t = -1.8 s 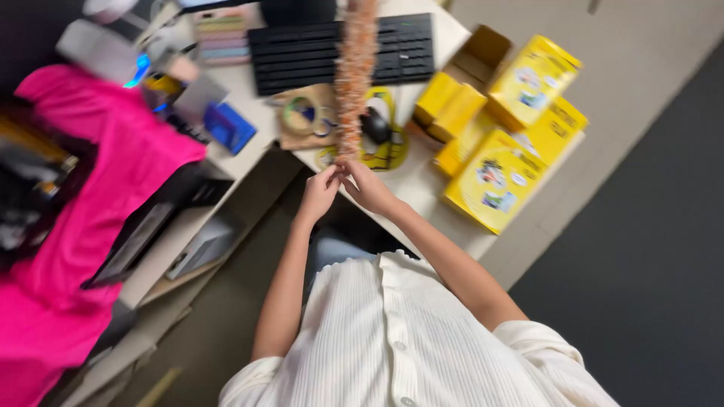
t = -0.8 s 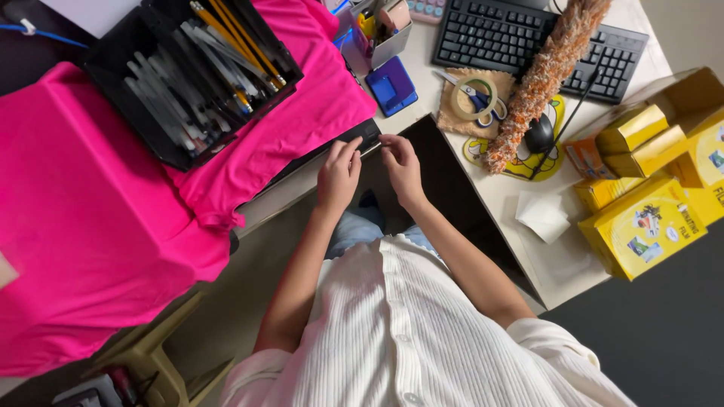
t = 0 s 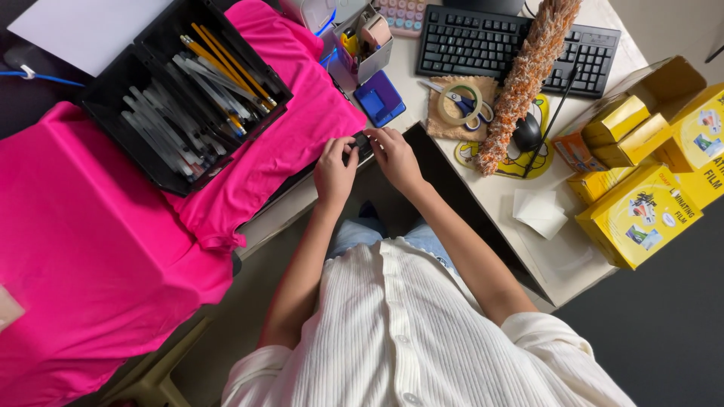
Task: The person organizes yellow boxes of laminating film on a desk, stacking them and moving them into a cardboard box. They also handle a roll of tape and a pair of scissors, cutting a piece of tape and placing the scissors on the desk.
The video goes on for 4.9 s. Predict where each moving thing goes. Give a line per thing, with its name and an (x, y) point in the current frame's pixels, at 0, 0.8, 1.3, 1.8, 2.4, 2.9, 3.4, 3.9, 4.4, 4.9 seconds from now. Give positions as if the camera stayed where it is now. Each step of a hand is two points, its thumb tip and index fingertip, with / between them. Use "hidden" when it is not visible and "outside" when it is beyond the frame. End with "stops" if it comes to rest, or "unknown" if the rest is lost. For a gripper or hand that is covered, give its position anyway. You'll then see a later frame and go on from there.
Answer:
yellow laminating film box with black scribble: (643, 218) (643, 218) (643, 218) (643, 218) (643, 218) (643, 218) (643, 218) (643, 218) outside outside
strip of clear tape: (362, 139) (360, 137) (358, 140) (356, 137) (396, 144) (556, 152) (718, 147) outside outside outside
left hand: (355, 149)/(352, 140) (357, 151)/(354, 137) (357, 148)/(354, 139) (358, 144)/(352, 142) (401, 156)/(393, 142) (543, 158)/(538, 157) (704, 148)/(686, 148) outside/(717, 111) (698, 110)/(692, 80) outside
right hand: (373, 142)/(367, 133) (371, 138)/(367, 132) (365, 145)/(364, 137) (363, 146)/(364, 136) (403, 151)/(405, 147) (571, 153)/(581, 153) outside outside outside outside

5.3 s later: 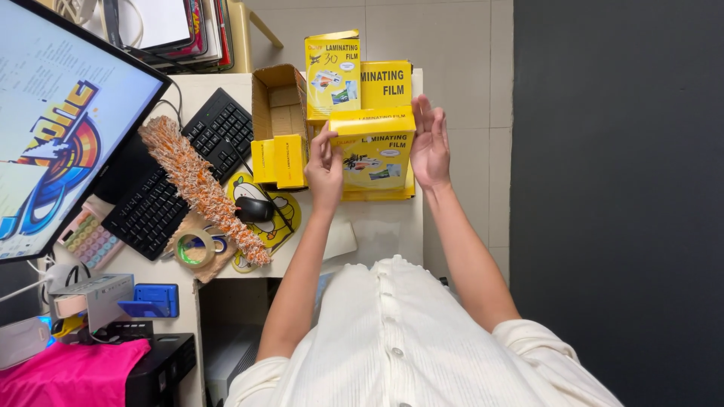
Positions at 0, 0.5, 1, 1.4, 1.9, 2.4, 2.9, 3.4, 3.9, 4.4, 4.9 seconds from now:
strip of clear tape: (414, 111) (392, 141) (374, 172) (367, 184) (363, 188) (371, 184) (368, 186) (366, 183) (366, 179) stops
left hand: (338, 148)/(335, 134) (364, 171)/(361, 144) (361, 177)/(363, 152) (359, 189)/(360, 160) (359, 187)/(361, 160) (358, 197)/(367, 179) (358, 189)/(351, 187) (355, 190)/(353, 185) (352, 188)/(347, 179) (360, 188)/(353, 172) (353, 181)/(350, 176)
right hand: (441, 119)/(432, 119) (422, 144)/(421, 145) (385, 179)/(393, 180) (376, 182)/(383, 186) (373, 197)/(379, 198) (374, 191)/(380, 193) (377, 182)/(386, 184) (375, 179)/(386, 176) (377, 179)/(386, 176) stops

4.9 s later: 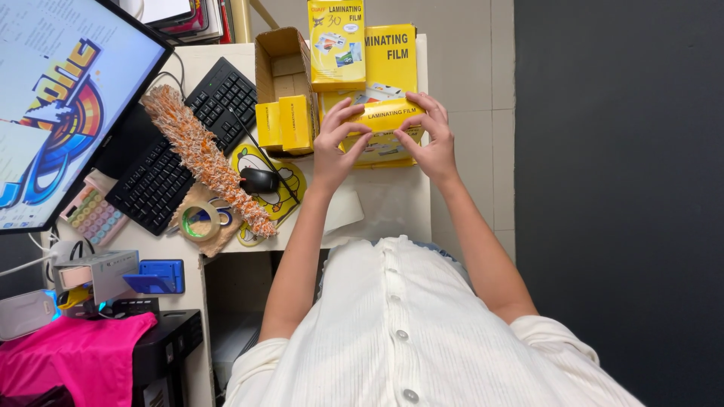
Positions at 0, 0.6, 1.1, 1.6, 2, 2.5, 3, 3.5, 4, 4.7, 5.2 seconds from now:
left hand: (368, 137)/(365, 131) (369, 139)/(365, 135) (366, 139)/(362, 133) (366, 138)/(363, 132) (366, 136)/(365, 130) (365, 137)/(364, 128) (371, 146)/(371, 127) (375, 150)/(374, 128) (377, 146)/(376, 128) (385, 141)/(355, 107) (385, 148)/(373, 115)
right hand: (398, 134)/(405, 131) (397, 139)/(405, 138) (396, 138)/(402, 137) (395, 133)/(402, 130) (395, 130)/(402, 129) (394, 133)/(404, 115) (396, 145)/(390, 120) (394, 147)/(394, 121) (394, 147)/(393, 121) (391, 139)/(424, 94) (397, 145)/(405, 110)

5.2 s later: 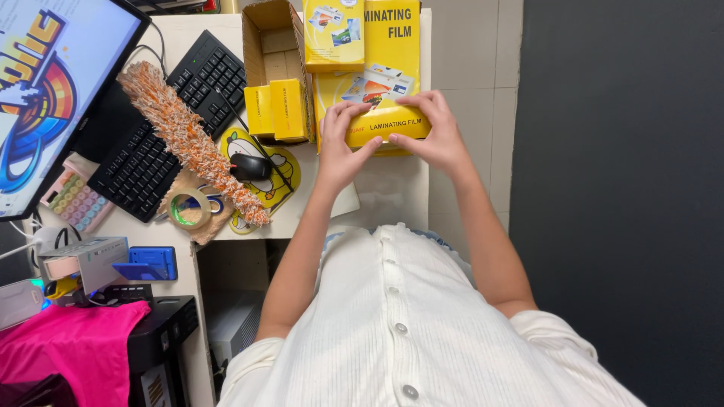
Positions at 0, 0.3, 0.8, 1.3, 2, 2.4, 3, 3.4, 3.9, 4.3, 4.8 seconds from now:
yellow laminating film box with black scribble: (384, 129) (384, 130) (381, 128) (381, 126) (380, 129) (378, 121) (377, 135) (374, 128) (366, 167) (370, 214) (384, 238)
left hand: (379, 141)/(367, 107) (369, 144)/(371, 109) (369, 137)/(365, 105) (366, 141)/(371, 121) (368, 134)/(369, 127) (365, 130)/(332, 92) (348, 137)/(336, 122) (361, 143)/(335, 121) (348, 182)/(325, 157) (348, 227)/(332, 194) (344, 224)/(351, 211)
right hand: (392, 139)/(400, 102) (397, 141)/(399, 111) (373, 139)/(374, 110) (395, 136)/(392, 116) (387, 130)/(397, 126) (398, 136)/(411, 101) (406, 132)/(408, 120) (401, 127)/(405, 112) (391, 161)/(389, 158) (390, 204)/(384, 200) (407, 243)/(403, 231)

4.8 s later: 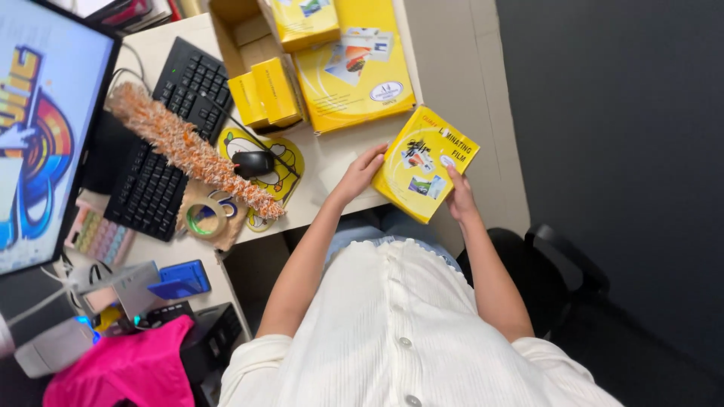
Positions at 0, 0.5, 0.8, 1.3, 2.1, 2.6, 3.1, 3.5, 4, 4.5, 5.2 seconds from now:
yellow laminating film box with black scribble: (425, 165) (414, 203) (394, 197) (398, 181) (389, 163) (402, 163) stops
left hand: (382, 158)/(386, 146) (335, 215)/(342, 166) (334, 218)/(343, 171) (329, 218)/(337, 173) (328, 210)/(329, 166) (321, 202)/(320, 166) (320, 200)/(320, 163) (319, 195)/(323, 159) (322, 206)/(321, 159) stops
right hand: (450, 167)/(443, 159) (436, 213)/(436, 203) (415, 205)/(416, 194) (418, 194)/(415, 185) (407, 178)/(390, 181) (383, 200)/(374, 217) (337, 210)/(339, 205) (356, 194)/(351, 194) (350, 202)/(344, 203) (347, 199)/(347, 206) (349, 200)/(351, 199)

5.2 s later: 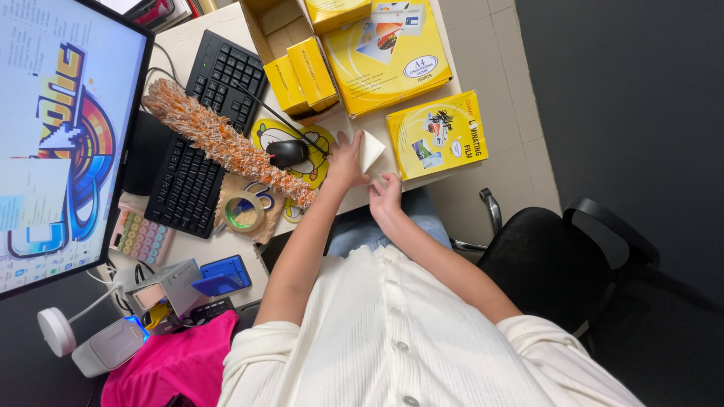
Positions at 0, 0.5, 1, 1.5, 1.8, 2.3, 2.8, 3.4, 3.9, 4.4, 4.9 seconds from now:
large translucent laminating sheets: (372, 171) (374, 170) (375, 170) (375, 167) (372, 165) (365, 175) (418, 139) (441, 134) (461, 109) (471, 107) (471, 109)
small white laminating pouches: (368, 149) (367, 149) (366, 147) (367, 148) (364, 141) (362, 136) (360, 132) stops
left hand: (366, 182)/(360, 131) (366, 182)/(361, 130) (363, 179)/(360, 129) (365, 179)/(360, 128) (367, 171)/(359, 127) (353, 163)/(366, 125) (359, 131)/(356, 119) (410, 135)/(401, 124) (428, 115)/(410, 105) (423, 121)/(416, 110) (423, 120)/(418, 112)
right hand: (386, 174)/(387, 173) (387, 173)/(379, 174) (389, 175)/(379, 175) (383, 170)/(381, 177) (377, 175)/(381, 176) (377, 190)/(380, 191) (413, 177)/(420, 157) (451, 164)/(446, 174) (501, 100)/(507, 84) (510, 100)/(515, 89) (506, 106)/(510, 85)

